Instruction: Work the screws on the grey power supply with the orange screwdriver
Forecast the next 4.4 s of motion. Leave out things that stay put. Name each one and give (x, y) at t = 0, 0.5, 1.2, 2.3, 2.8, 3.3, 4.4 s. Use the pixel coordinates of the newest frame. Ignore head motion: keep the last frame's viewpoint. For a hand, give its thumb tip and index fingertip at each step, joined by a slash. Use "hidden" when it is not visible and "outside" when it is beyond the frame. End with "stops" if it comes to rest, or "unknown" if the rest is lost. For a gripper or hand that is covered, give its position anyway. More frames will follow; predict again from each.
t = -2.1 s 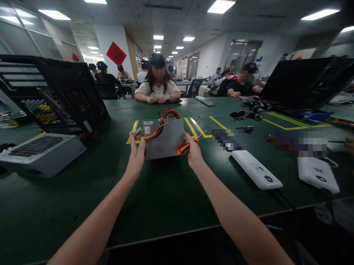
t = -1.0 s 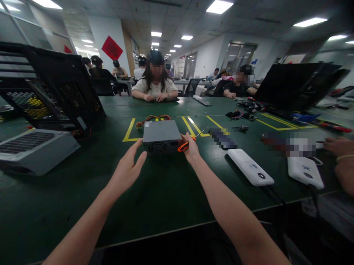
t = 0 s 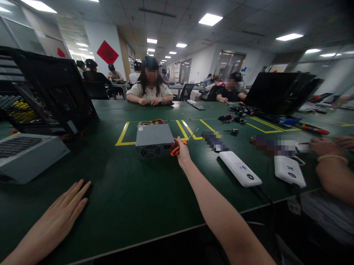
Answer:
grey power supply with coloured cables: (155, 141) (155, 140) (154, 137) (141, 139) stops
orange and black screwdriver: (178, 148) (178, 147) (177, 149) (175, 148) (182, 141) (179, 146) (159, 159)
right hand: (178, 137)/(172, 139) (178, 137)/(173, 139) (177, 137)/(172, 138) (173, 138)/(170, 139) (174, 136)/(173, 139) (170, 141)/(174, 137) (156, 150)/(151, 150)

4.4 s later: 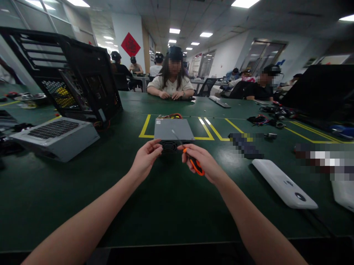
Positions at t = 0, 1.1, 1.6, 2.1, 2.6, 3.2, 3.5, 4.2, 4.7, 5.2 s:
orange and black screwdriver: (191, 159) (191, 170) (188, 176) (184, 186) (184, 187) (185, 187) (185, 188) (196, 154) (192, 156) (186, 179)
left hand: (162, 148)/(160, 140) (162, 149)/(162, 142) (162, 151)/(163, 143) (163, 151)/(165, 144) (163, 152)/(164, 145) (164, 154)/(165, 146) (165, 153)/(166, 147) (155, 145)/(154, 135) (152, 143)/(151, 135) (154, 145)/(149, 133)
right hand: (188, 148)/(182, 148) (182, 163)/(178, 166) (179, 167)/(176, 170) (175, 172)/(174, 175) (174, 172)/(174, 176) (174, 173)/(175, 176) (174, 173)/(174, 176) (197, 143)/(195, 141) (192, 145)/(190, 144) (180, 164)/(179, 167)

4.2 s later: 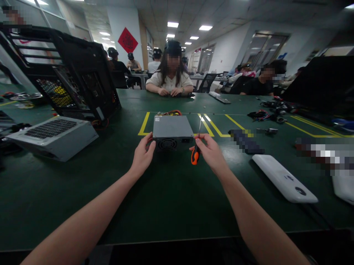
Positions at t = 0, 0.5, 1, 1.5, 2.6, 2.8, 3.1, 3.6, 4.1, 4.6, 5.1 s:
orange and black screwdriver: (196, 151) (191, 153) (186, 176) (184, 174) (186, 173) (188, 174) (189, 173) (199, 159) (203, 152) (201, 153) (199, 163)
left hand: (154, 142)/(153, 132) (151, 141)/(150, 133) (153, 142)/(148, 131) (153, 142)/(148, 131) (153, 141)/(149, 133) (164, 144)/(168, 148) (172, 141)/(177, 145) (176, 147)/(178, 146) (176, 172)/(175, 167) (174, 169)/(174, 165) (173, 144)/(172, 146)
right hand: (196, 139)/(195, 138) (192, 142)/(189, 141) (179, 162)/(178, 164) (179, 161)/(178, 162) (180, 160)/(179, 161) (181, 159)/(180, 160) (182, 158)/(181, 160) (194, 145)/(192, 147) (199, 139)/(196, 140) (196, 140)/(193, 141) (190, 151)/(184, 150)

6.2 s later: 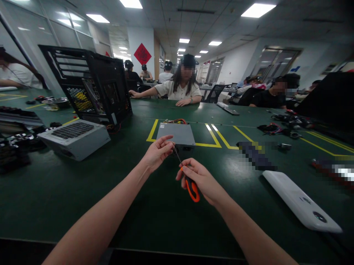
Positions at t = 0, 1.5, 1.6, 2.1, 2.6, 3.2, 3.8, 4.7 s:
orange and black screwdriver: (189, 183) (188, 189) (187, 189) (189, 185) (188, 184) (187, 181) (186, 182) (178, 172)
left hand: (173, 145)/(172, 137) (176, 152)/(177, 150) (176, 151)/(178, 151) (177, 150)/(181, 153) (177, 152)/(182, 153) (176, 153)/(178, 151) (178, 153)/(184, 147) (182, 153)/(185, 151)
right hand: (183, 167)/(182, 167) (183, 171)/(180, 171) (183, 171)/(180, 171) (187, 168)/(184, 168) (186, 167)/(184, 168) (183, 168)/(184, 166) (183, 167)/(182, 167) (184, 204)/(165, 193)

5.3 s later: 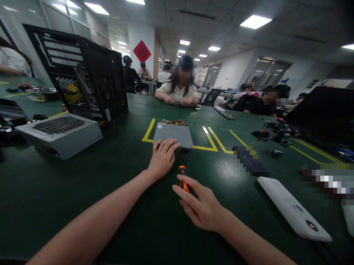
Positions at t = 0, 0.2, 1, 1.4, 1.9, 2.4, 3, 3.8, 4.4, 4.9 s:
orange and black screwdriver: (183, 178) (187, 181) (181, 182) (181, 183) (184, 182) (184, 182) (187, 184) (193, 175) (196, 173) (197, 180)
left hand: (174, 153)/(180, 145) (174, 153)/(180, 145) (174, 154)/(181, 145) (173, 153)/(181, 145) (173, 153)/(180, 146) (173, 154)/(180, 146) (174, 155)/(180, 146) (174, 155)/(180, 145) (173, 157)/(179, 146) (171, 163)/(180, 147)
right hand: (183, 202)/(176, 190) (181, 202)/(183, 188) (180, 204)/(176, 188) (180, 205)/(175, 188) (183, 203)/(178, 187) (181, 204)/(178, 187) (182, 204)/(186, 187) (194, 185)/(190, 178) (194, 184)/(193, 176) (196, 188)/(194, 178)

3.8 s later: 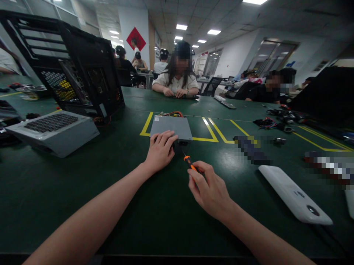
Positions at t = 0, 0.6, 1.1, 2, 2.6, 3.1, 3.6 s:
orange and black screwdriver: (192, 167) (194, 165) (196, 172) (190, 179) (186, 178) stops
left hand: (172, 148)/(178, 138) (172, 150)/(177, 138) (169, 155)/(177, 139) (172, 149)/(177, 138) stops
right hand: (193, 177)/(188, 170) (193, 176)/(191, 168) (195, 180)/(193, 169) (183, 170)/(187, 173) (185, 167)/(179, 171) stops

